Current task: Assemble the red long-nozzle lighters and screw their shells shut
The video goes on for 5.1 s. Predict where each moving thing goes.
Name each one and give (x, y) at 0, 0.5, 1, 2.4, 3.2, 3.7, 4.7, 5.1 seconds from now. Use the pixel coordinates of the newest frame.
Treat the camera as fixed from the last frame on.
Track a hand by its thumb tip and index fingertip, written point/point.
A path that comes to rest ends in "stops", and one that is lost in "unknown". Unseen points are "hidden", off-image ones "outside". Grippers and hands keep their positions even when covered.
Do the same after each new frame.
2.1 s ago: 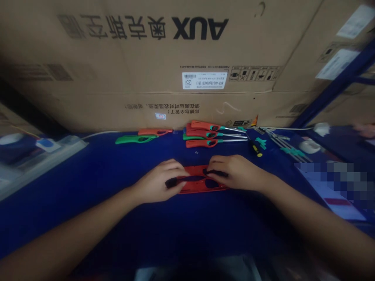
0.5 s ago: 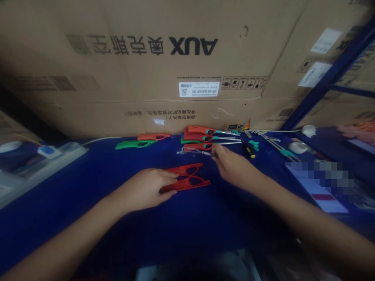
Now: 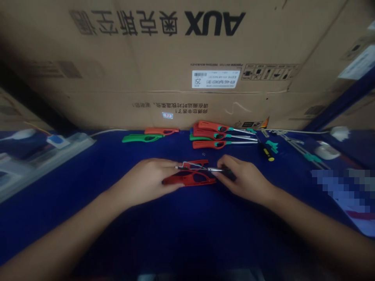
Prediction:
metal lighter nozzle with wire: (219, 170) (218, 169) (218, 175) hidden (233, 184) stops
left hand: (181, 184)/(183, 175) (183, 176)/(182, 172) (184, 179)/(191, 173) (186, 176)/(190, 174) (190, 180)/(194, 180) stops
right hand: (216, 173)/(219, 171) (217, 172)/(216, 173) (221, 177)/(216, 176) (213, 191)/(206, 182) (208, 188)/(205, 186) (209, 190)/(207, 188) stops

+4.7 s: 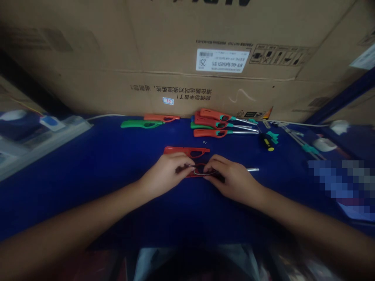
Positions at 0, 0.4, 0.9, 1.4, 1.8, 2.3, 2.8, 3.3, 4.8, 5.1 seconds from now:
left hand: (193, 168)/(195, 169) (193, 168)/(195, 168) (192, 168)/(196, 169) (193, 168)/(195, 168) (192, 168)/(195, 168) (192, 167)/(196, 169) (193, 168)/(196, 168) (194, 168)/(196, 169) (190, 174)/(194, 174) (188, 178)/(195, 171)

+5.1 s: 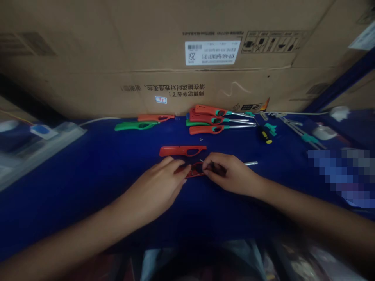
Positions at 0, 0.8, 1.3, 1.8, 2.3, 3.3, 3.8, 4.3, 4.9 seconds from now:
left hand: (186, 178)/(193, 170) (180, 181)/(186, 177) (183, 179)/(191, 174) (184, 178)/(199, 169) (181, 179)/(202, 174) stops
right hand: (208, 172)/(205, 172) (206, 169)/(200, 170) (204, 173)/(197, 174) (207, 171)/(199, 172) (211, 173)/(208, 176) (208, 172)/(208, 173) (212, 173)/(212, 170) (215, 172)/(212, 172) (211, 172)/(209, 175)

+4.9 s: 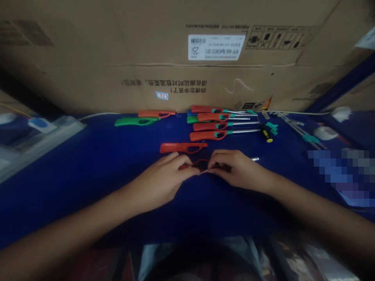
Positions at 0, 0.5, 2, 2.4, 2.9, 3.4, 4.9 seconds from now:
green plastic trigger: hidden hidden hidden (232, 138) (217, 152) (204, 167) (199, 168)
left hand: (183, 176)/(201, 173) (183, 176)/(203, 174) (186, 174)/(199, 169) (185, 174)/(196, 171) (187, 174)/(193, 167) (191, 175)/(197, 171) (192, 175)/(197, 167)
right hand: (211, 170)/(209, 172) (213, 170)/(208, 175) (275, 132)/(278, 133) (239, 139)/(240, 141) (223, 155)/(224, 156) (212, 168)/(210, 170) (212, 174)/(207, 177)

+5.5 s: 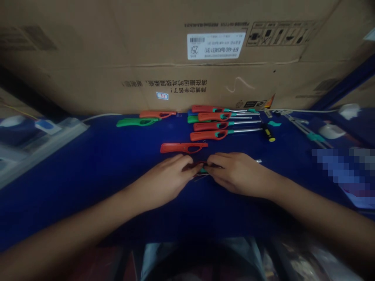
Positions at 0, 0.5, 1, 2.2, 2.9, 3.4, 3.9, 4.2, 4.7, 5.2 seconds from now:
left hand: (190, 176)/(203, 169) (189, 178)/(203, 170) (183, 180)/(200, 171) (188, 179)/(198, 175) (190, 178)/(204, 170) (186, 178)/(204, 176) (190, 178)/(201, 176) stops
right hand: (211, 173)/(207, 172) (217, 177)/(208, 174) (216, 181)/(206, 175) (212, 181)/(201, 180) (215, 172)/(214, 172) (215, 175)/(213, 174) (212, 173)/(211, 174) (213, 172)/(211, 173) (214, 175)/(211, 179) (213, 179)/(209, 177)

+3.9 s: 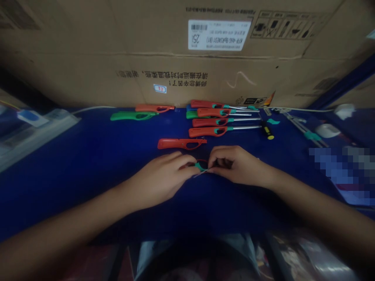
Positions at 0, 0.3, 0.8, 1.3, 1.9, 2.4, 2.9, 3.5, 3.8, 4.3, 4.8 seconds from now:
red lighter shell half (open side up): (187, 166) (188, 166) (189, 166) (190, 166) (189, 170) (188, 169) (189, 170) (190, 171) (193, 173) (192, 172) (189, 167)
metal lighter nozzle with wire: hidden hidden hidden hidden (242, 164) (240, 165) (243, 165) (247, 165) (240, 169) (255, 164) (254, 163)
green plastic trigger: (199, 167) (200, 166) (199, 166) (200, 167) (201, 167) (200, 167) (203, 167) (205, 168) (207, 170) (205, 169) (204, 163)
small translucent lighter part: hidden hidden hidden hidden hidden hidden hidden (287, 105) (213, 123) (175, 148) (178, 156)
left hand: (189, 175)/(199, 173) (190, 175)/(199, 173) (190, 174)/(198, 173) (189, 174)/(200, 173) (187, 175)/(193, 172) (180, 174)/(186, 172) (183, 174)/(189, 173) (187, 178)/(194, 172) (201, 163)/(205, 145) (184, 140)/(183, 154) (181, 144)/(193, 160)
right hand: (211, 170)/(210, 171) (212, 169)/(210, 170) (213, 172)/(210, 176) (213, 176)/(208, 174) (264, 113)/(259, 107) unknown

